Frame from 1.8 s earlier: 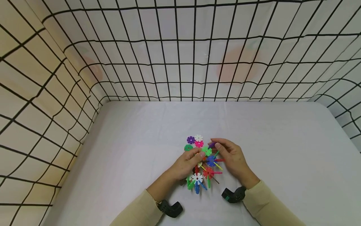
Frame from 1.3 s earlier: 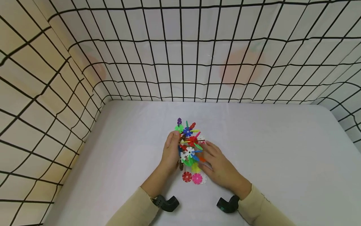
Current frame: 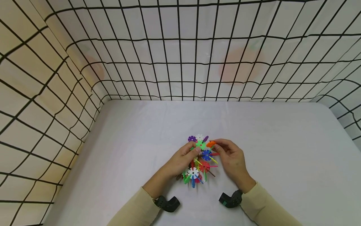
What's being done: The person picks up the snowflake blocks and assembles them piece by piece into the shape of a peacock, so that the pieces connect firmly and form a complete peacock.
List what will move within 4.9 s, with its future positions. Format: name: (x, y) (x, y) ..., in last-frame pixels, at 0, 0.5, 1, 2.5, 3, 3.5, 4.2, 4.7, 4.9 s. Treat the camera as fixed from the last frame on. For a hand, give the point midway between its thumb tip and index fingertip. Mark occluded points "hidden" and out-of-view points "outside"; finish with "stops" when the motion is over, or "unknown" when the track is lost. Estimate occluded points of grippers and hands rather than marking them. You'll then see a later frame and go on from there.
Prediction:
multicolored snowflake block assembly: (199, 163) (199, 164) (200, 164) (217, 138) (239, 141) stops
yellow snowflake block: (197, 166) (197, 166) (197, 166) (197, 166) (197, 166) (197, 166) (198, 167) (203, 155) (203, 154)
left hand: (203, 150) (203, 152) (204, 150) (199, 140) (196, 140) (189, 138) (195, 147) (196, 151) (197, 153)
right hand: (216, 144) (215, 146) (216, 145) (231, 134) (251, 133) (257, 128) (199, 168) (204, 156) (204, 155)

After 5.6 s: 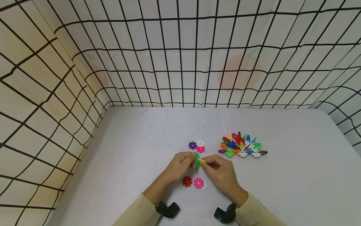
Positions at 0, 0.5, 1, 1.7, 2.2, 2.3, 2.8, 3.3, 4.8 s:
dark green snowflake block: (197, 159) (194, 152) (184, 144) (184, 147) (194, 151) (195, 152) (195, 154) (194, 156) (197, 151)
yellow snowflake block: (201, 161) (198, 156) (191, 140) (189, 143) (200, 146) (200, 147) (199, 148) (191, 150) (191, 154)
light green snowflake block: (196, 166) (196, 166) (195, 168) (202, 160) (204, 156) (204, 156) (202, 157) (201, 155) (194, 145)
pink snowflake block: (199, 183) (199, 183) (199, 183) (199, 183) (199, 183) (199, 183) (199, 183) (199, 183) (206, 157)
left hand: (197, 160) (193, 155) (192, 148) (193, 154) (199, 160) (200, 161) (199, 165) (195, 148) (199, 153)
right hand: (202, 162) (201, 161) (195, 169) (205, 158) (206, 158) (206, 158) (205, 160) (205, 157) (207, 160)

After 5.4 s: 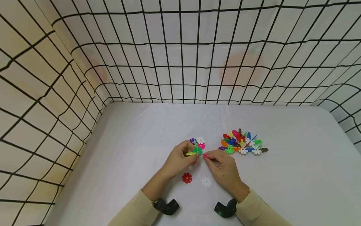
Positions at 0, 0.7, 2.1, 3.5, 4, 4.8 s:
dark green snowflake block: (198, 151) (187, 140) hidden (202, 157) (200, 157) (196, 153)
yellow snowflake block: (191, 154) (182, 144) (196, 160) (203, 165) (202, 162) (201, 156)
light green snowflake block: (196, 144) (184, 135) (193, 151) (200, 160) (203, 162) (196, 158)
pink snowflake block: (206, 156) (195, 144) (201, 147) (202, 149) (202, 148) (195, 145)
white snowflake block: (206, 181) (206, 181) (209, 149) (210, 150) (210, 151) (202, 147)
left hand: (200, 155) (188, 139) (199, 147) (205, 154) (206, 148) (197, 147)
right hand: (206, 158) (201, 172) (212, 150) (211, 152) (212, 151) (245, 139)

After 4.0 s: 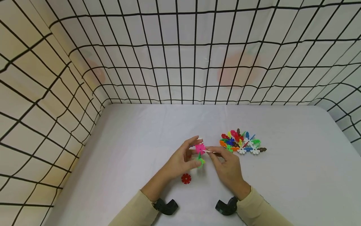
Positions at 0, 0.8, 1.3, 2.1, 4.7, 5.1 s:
multicolored snowflake block assembly: (240, 142) (235, 142) (234, 140) (222, 141) (210, 145) (207, 146)
dark green snowflake block: (199, 158) (195, 153) (195, 153) hidden (205, 157) (206, 157)
light green snowflake block: (201, 162) (195, 159) (195, 159) (197, 161) (211, 164) (212, 162)
pink snowflake block: (200, 149) (194, 145) (194, 145) (196, 146) (203, 148) (206, 148)
white snowflake block: (209, 151) (201, 147) (200, 147) (204, 146) hidden hidden
left hand: (204, 149) (196, 147) (196, 147) (198, 148) (195, 140) (192, 140)
right hand: (211, 151) (243, 139) (243, 140) (228, 138) unknown

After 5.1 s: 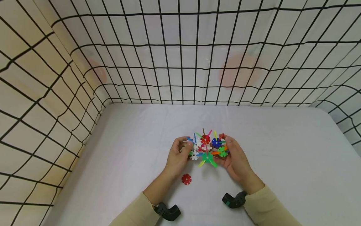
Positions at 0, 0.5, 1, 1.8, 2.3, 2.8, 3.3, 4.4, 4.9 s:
multicolored snowflake block assembly: (208, 146) (208, 148) (223, 139) (242, 139) stops
dark green snowflake block: (207, 158) (207, 158) (225, 145) (245, 140) hidden hidden hidden hidden hidden
yellow snowflake block: (201, 163) (201, 165) (218, 150) hidden hidden hidden hidden hidden hidden
light green snowflake block: (213, 163) (213, 165) (231, 152) hidden hidden hidden hidden hidden hidden
red snowflake block: (187, 179) (187, 179) (187, 179) (186, 179) (189, 174) (193, 154) (192, 152) (191, 150) (190, 149)
white snowflake block: (200, 141) (200, 141) (200, 141) (200, 141) (200, 141) (198, 150) (198, 150) (196, 146) (193, 143)
left hand: (193, 140) (195, 142) (197, 142) (192, 177) (192, 175) (196, 154) (193, 149) (193, 146) (191, 146)
right hand: (226, 137) (222, 139) (241, 132) (266, 129) (211, 147) (200, 152) stops

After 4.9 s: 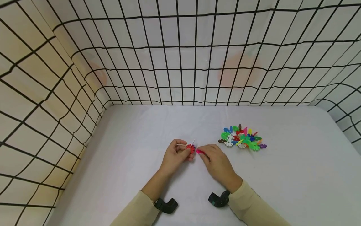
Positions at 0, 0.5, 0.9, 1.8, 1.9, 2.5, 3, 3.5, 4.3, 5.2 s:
red snowflake block: (191, 149) (190, 149) (191, 150) (192, 151) (192, 151) (197, 149) (198, 147) (199, 148) (197, 149) (197, 151)
white snowflake block: (193, 143) (191, 144) (191, 144) (192, 146) (192, 146) (201, 143) (202, 143) (202, 142) (200, 143) (204, 150)
pink snowflake block: (199, 151) (198, 151) (198, 151) (198, 152) (199, 152) (204, 152) (205, 150) (205, 151) (203, 153) (199, 159)
left hand: (191, 146) (193, 148) (193, 148) (194, 151) (194, 151) (192, 151) (188, 156) (190, 154) (193, 153) (193, 149)

